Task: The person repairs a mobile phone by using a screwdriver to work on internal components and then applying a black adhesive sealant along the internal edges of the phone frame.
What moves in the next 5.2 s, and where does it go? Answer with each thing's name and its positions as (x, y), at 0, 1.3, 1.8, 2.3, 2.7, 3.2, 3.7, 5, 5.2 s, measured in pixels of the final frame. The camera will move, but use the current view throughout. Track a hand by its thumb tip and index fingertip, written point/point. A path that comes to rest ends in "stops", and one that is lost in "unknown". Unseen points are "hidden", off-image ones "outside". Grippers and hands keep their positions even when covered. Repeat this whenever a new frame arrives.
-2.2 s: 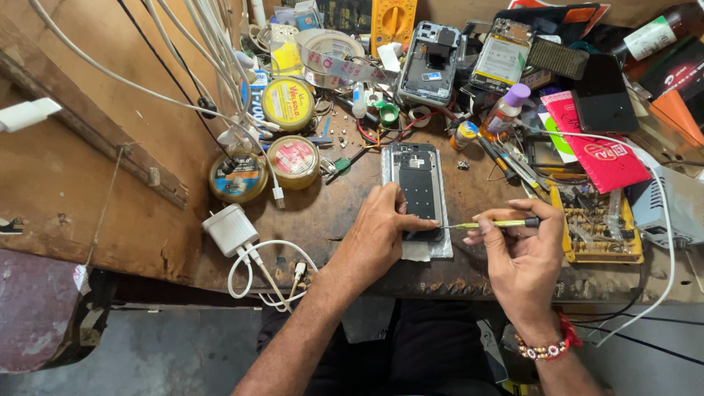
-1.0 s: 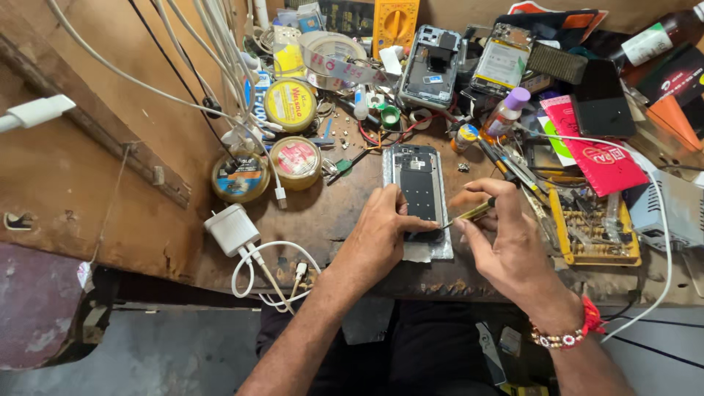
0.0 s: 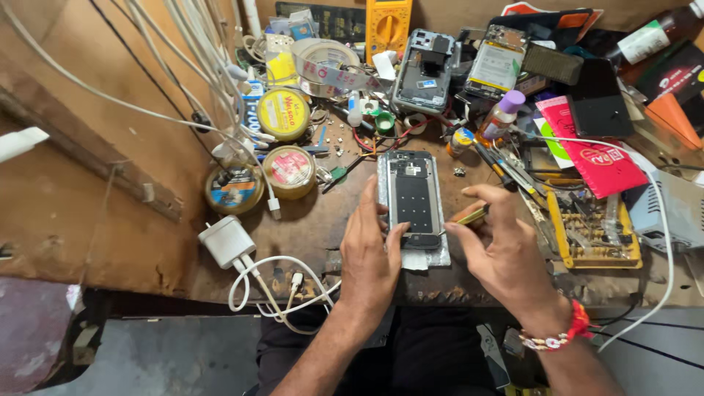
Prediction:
yellow precision screwdriver with black cap: (469, 218) (466, 218) (467, 216) (476, 215) (432, 193) (373, 139) (365, 126) (373, 120) (362, 125)
left hand: (401, 228)/(370, 177) (397, 225)/(376, 187) (398, 225)/(376, 188) (393, 225)/(376, 187) (393, 225)/(376, 186) (348, 207)/(337, 159) (345, 217)/(333, 171) stops
right hand: (453, 227)/(472, 191) (449, 227)/(465, 193) (447, 223)/(470, 191) (456, 214)/(486, 166) (431, 197)/(429, 186) (365, 142)/(356, 129) (370, 129)/(351, 108) (357, 125)/(353, 117) (350, 129)/(348, 120)

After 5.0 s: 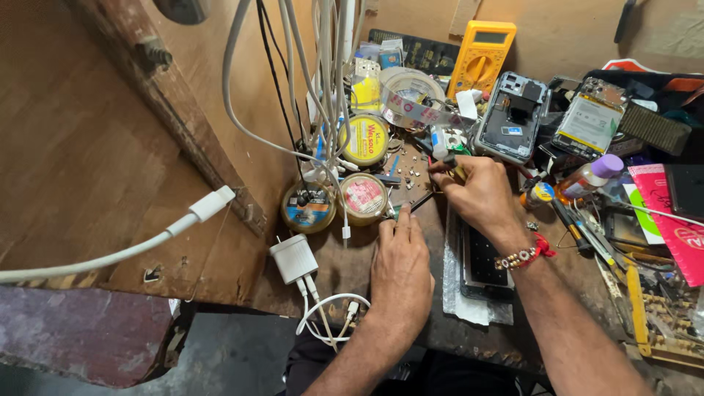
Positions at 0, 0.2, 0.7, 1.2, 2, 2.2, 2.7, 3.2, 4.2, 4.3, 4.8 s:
yellow precision screwdriver with black cap: (455, 173) (440, 174) (448, 169) (454, 181) (434, 192) (431, 190) (436, 182) (478, 235) (505, 226) (512, 227) (504, 235)
left hand: (413, 265)/(409, 216) (413, 267)/(408, 215) (411, 265)/(408, 216) (408, 267)/(410, 226) (412, 275)/(417, 235) (411, 274)/(415, 234) (413, 272)/(418, 232) (453, 229)/(459, 219) (445, 224)/(440, 216) stops
right hand: (439, 176)/(435, 166) (428, 177)/(427, 167) (432, 171)/(430, 160) (436, 184)/(435, 176) (418, 197)/(430, 196) (414, 200)/(421, 193) (427, 185)/(428, 182) (464, 236)/(465, 226) (480, 223)/(478, 221) (482, 224)/(481, 223) (479, 233)/(481, 230)

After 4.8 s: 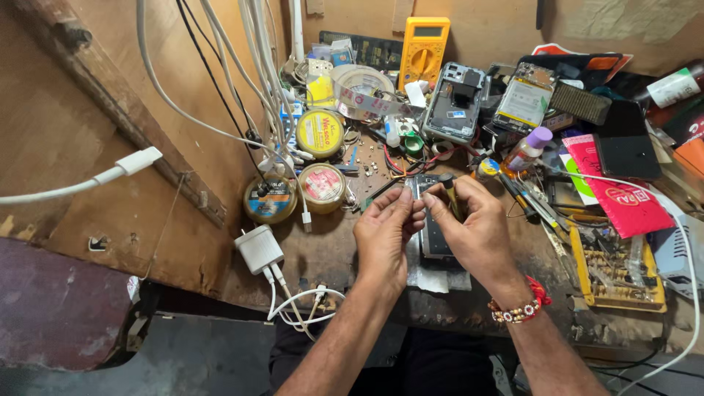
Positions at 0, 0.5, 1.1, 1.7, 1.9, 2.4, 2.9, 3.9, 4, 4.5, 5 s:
yellow precision screwdriver with black cap: (452, 199) (443, 204) (434, 204) (461, 207) (467, 208) (466, 247) (458, 256) (442, 253) (441, 252) (435, 252) (432, 253)
left hand: (405, 194)/(400, 192) (409, 194)/(393, 189) (414, 195)/(396, 188) (430, 201)/(417, 192) (433, 204)/(420, 193) (419, 265)/(413, 232) (422, 253)/(408, 233) (414, 248)/(399, 230) (414, 248)/(398, 230) stops
right hand: (430, 199)/(432, 197) (423, 208)/(433, 204) (424, 209)/(436, 194) (451, 213)/(455, 201) (451, 208)/(456, 204) (456, 251)/(461, 240) (454, 265)/(457, 250) (440, 264)/(441, 249) (439, 265)/(441, 249) (438, 264)/(439, 250) (437, 265)/(435, 249)

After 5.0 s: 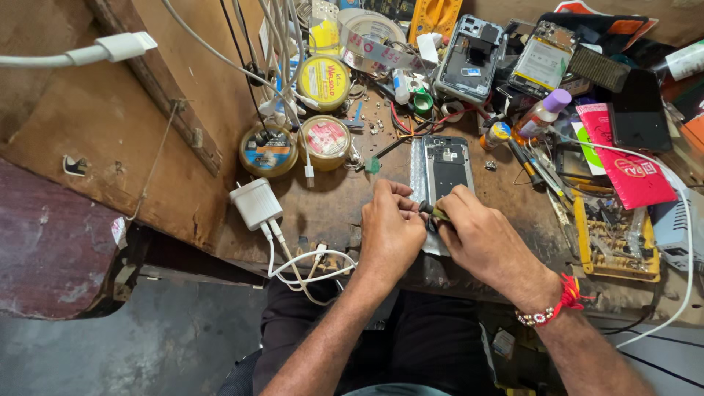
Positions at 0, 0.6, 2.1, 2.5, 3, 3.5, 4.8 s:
yellow precision screwdriver with black cap: (438, 215) (484, 203) (484, 218) stops
left hand: (413, 211)/(403, 192) (417, 210)/(404, 192) (433, 202)/(415, 213) stops
right hand: (442, 227)/(442, 210) (468, 206)/(472, 205) (475, 216)/(509, 197) stops

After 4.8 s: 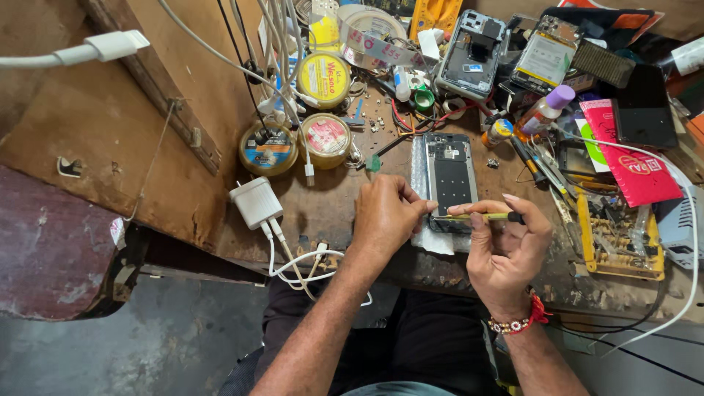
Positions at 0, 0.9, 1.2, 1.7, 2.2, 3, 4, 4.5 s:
yellow precision screwdriver with black cap: (483, 217) (463, 200) stops
right hand: (474, 216)/(508, 198) (451, 199)/(478, 181) (456, 200)/(464, 172) (452, 201)/(467, 177) (451, 201)/(468, 182) (449, 203)/(468, 173) stops

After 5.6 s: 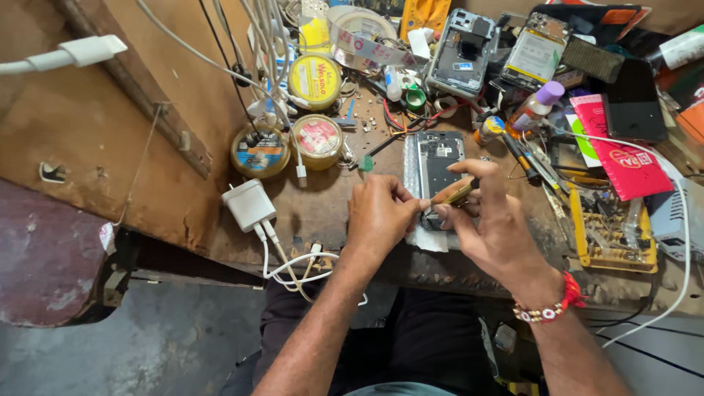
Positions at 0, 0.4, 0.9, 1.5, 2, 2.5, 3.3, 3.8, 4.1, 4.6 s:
yellow precision screwdriver with black cap: (455, 196) (454, 195) (455, 193) (456, 190) (541, 201) (485, 214) (433, 127) (388, 104) (391, 103) (396, 98)
left hand: (426, 200)/(408, 208) (425, 200)/(406, 206) (424, 199)/(407, 207) (422, 200)/(404, 208) (428, 198)/(410, 196) (446, 224)/(418, 180) (384, 145)/(376, 131) (368, 156)/(367, 153) (367, 172)/(363, 170) (368, 182)/(363, 178)
right hand: (444, 208)/(459, 170) (441, 205)/(459, 168) (434, 203)/(459, 169) (440, 201)/(466, 160) (518, 197)/(532, 179) (476, 211)/(479, 202) (414, 126)/(425, 130) (392, 112)/(378, 90) (390, 107)/(372, 95) (387, 100)/(381, 96)

